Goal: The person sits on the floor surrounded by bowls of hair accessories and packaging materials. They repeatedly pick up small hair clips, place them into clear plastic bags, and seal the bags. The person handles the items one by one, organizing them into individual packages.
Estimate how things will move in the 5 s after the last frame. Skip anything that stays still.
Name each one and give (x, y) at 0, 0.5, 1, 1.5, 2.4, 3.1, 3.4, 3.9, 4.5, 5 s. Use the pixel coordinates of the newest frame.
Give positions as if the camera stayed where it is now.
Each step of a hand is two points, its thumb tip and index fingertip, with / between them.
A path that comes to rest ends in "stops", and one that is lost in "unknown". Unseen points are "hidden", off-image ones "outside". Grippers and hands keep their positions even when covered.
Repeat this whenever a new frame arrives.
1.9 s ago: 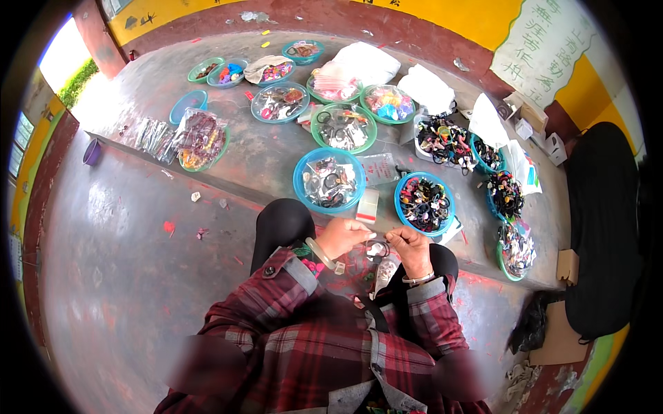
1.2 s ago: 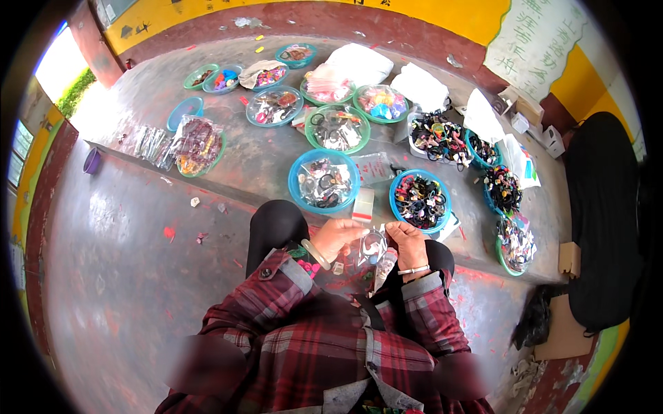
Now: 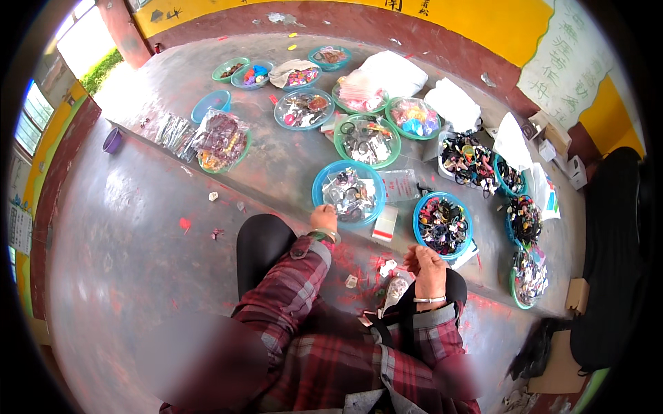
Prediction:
stack of clear bags with red strips: (385, 223) (385, 223) (385, 223) (390, 231) (392, 273) (390, 278) (390, 279) (388, 279) stops
left hand: (327, 206)/(331, 209) (384, 240)/(375, 239) (385, 232)/(370, 219) (385, 239)/(382, 237) (387, 265)/(393, 264) (390, 272)/(393, 272) stops
right hand: (421, 248)/(411, 249) (428, 255)/(417, 257) (422, 265)/(412, 268) (417, 260)/(407, 264) (401, 259)/(403, 251) (411, 256)/(409, 256) (409, 260)/(414, 253) (408, 266)/(409, 258) (405, 265)/(410, 263) (403, 275)/(401, 266)

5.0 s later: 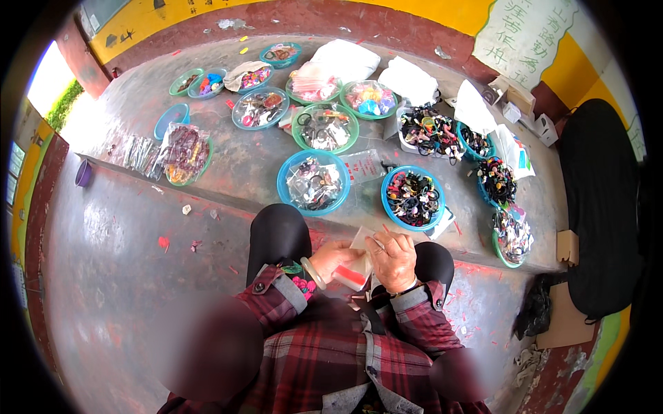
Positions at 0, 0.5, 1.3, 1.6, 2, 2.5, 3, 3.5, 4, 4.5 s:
stack of clear bags with red strips: (356, 260) (359, 258) (366, 258) (367, 261) (363, 255) (359, 228) (355, 206) stops
single clear bag with red strip: hidden hidden (374, 244) (380, 242) (394, 233) (399, 222) (404, 213) (370, 219) (362, 218) (363, 232)
left hand: (360, 250)/(367, 251) (363, 257)/(370, 245) (366, 272)/(375, 244) (366, 274)/(378, 246) (358, 267)/(369, 242) (357, 235)/(357, 230) (359, 222)/(351, 205) (354, 205)/(377, 214) (352, 224)/(361, 225) (360, 230)/(366, 227)
right hand: (375, 250)/(372, 242) (377, 241)/(378, 240) (386, 236)/(389, 234) (393, 230)/(392, 232) (416, 222)/(411, 226) (417, 221)/(412, 221) (415, 221)/(410, 218) (388, 234)/(387, 228) (389, 230)/(385, 218) (367, 247)/(365, 246)

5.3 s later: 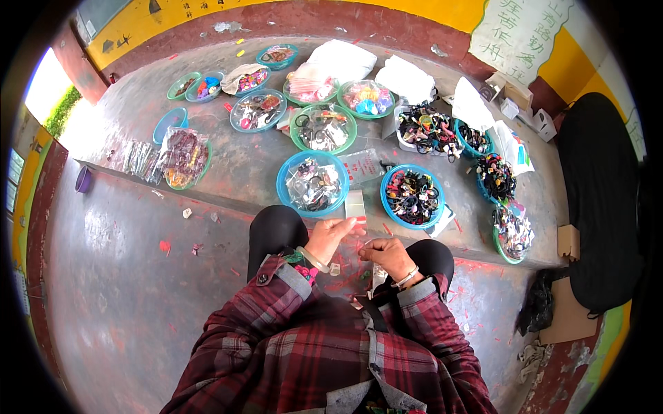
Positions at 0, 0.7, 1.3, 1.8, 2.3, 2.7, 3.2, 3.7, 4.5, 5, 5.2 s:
single clear bag with red strip: (357, 238) (369, 219) (361, 217) (357, 221) (377, 246) (376, 243) (368, 230) (374, 226) (368, 221) stops
left hand: (352, 219)/(360, 227) (357, 227)/(362, 229) (359, 231)/(370, 231) (353, 227)/(362, 232) (368, 250)/(371, 258) (366, 250)/(369, 254) (360, 235)/(362, 241) (362, 237)/(365, 239) (363, 241)/(364, 238) stops
right hand: (364, 253)/(361, 254) (379, 236)/(374, 240) (372, 245)/(371, 230) (370, 242)/(374, 231) (390, 229)/(387, 231) (390, 228)/(388, 232) (375, 243)/(371, 243) stops

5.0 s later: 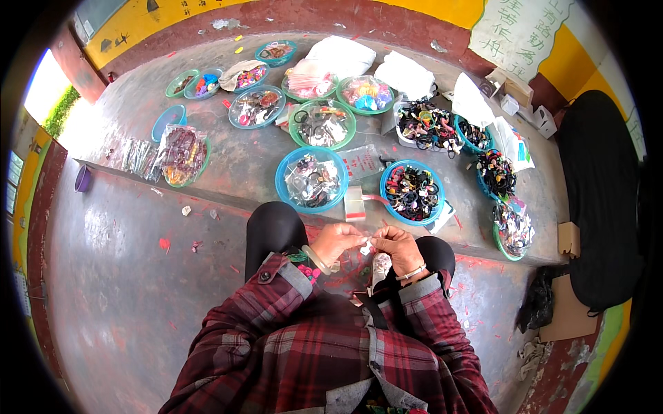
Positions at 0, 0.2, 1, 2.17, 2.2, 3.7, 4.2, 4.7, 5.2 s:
single clear bag with red strip: (370, 216) (368, 217) (368, 229) (369, 232) (369, 232) (369, 234) (370, 236) (364, 238) (361, 229)
left hand: (363, 239)/(364, 240) (362, 239)/(364, 239) (365, 240)/(371, 234) (359, 243)/(359, 240) (359, 244)/(359, 240) (356, 225)/(365, 225) (358, 229)/(369, 224) (355, 225)/(366, 221) (356, 225)/(353, 212)
right hand: (374, 240)/(376, 239) (374, 238)/(373, 236) (370, 246)/(373, 244) (374, 242)/(376, 231) (374, 242)/(376, 232) (385, 231)/(377, 234) (381, 234)/(371, 236) stops

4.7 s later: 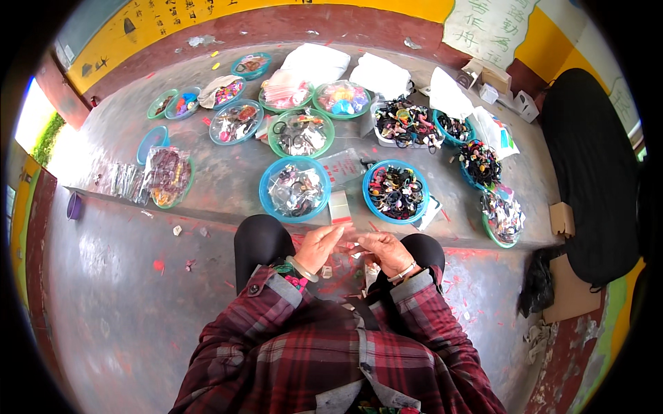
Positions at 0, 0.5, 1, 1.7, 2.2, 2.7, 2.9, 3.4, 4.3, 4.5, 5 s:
single clear bag with red strip: (349, 242) (346, 234) (347, 242) (341, 208) (346, 213) (350, 216) (350, 220) (350, 218) (351, 223) stops
black hair tie with pink ornament: hidden hidden hidden hidden (399, 193) (367, 199) (352, 211) (352, 212) (351, 218) stops
left hand: (338, 230)/(350, 225) (339, 230)/(336, 217) (345, 236)/(346, 232) (333, 207)/(332, 209) (341, 209)/(339, 210) (345, 213)/(344, 219) (347, 217)/(345, 222) (345, 215)/(348, 215) (347, 221)/(349, 221) (346, 220)/(348, 221) (349, 223)/(353, 226)
right hand: (363, 241)/(351, 236) (366, 241)/(359, 231) (356, 255)/(348, 247) (404, 200)/(399, 197) (398, 196)/(401, 192) (366, 202)/(369, 197) (354, 216)/(354, 208) (353, 218)/(355, 211) (358, 219)/(358, 219) (358, 221)/(356, 220) (359, 228)/(358, 227)

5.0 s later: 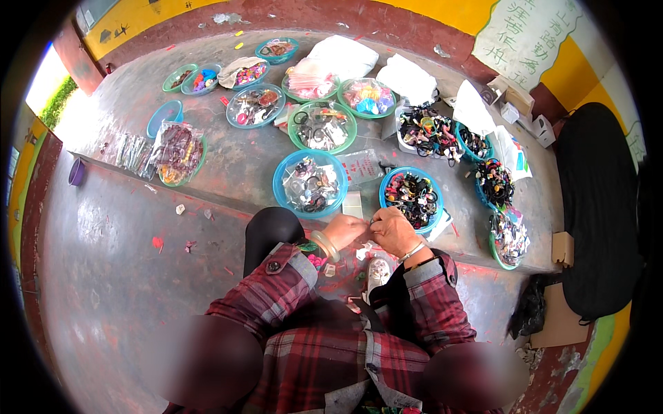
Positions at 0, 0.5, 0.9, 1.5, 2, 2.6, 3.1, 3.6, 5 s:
single clear bag with red strip: (368, 232) (369, 231) (369, 231) (369, 226) (368, 228) (367, 229) (366, 228) (363, 225) (361, 217)
left hand: (363, 227)/(367, 231) (366, 223)/(371, 225) (368, 223)/(373, 225) (364, 216)/(368, 216) (365, 218)/(372, 218) (365, 215)/(371, 215) (364, 215)/(371, 218) (358, 209)/(367, 210) (354, 208)/(363, 205)
right hand: (374, 234)/(373, 232) (370, 234)/(370, 218) (371, 232)/(372, 216) (381, 222)/(384, 219) (379, 225)/(376, 220) (368, 227)/(371, 220) (375, 223)/(373, 218) (372, 222)/(369, 211) (375, 215)/(377, 204)

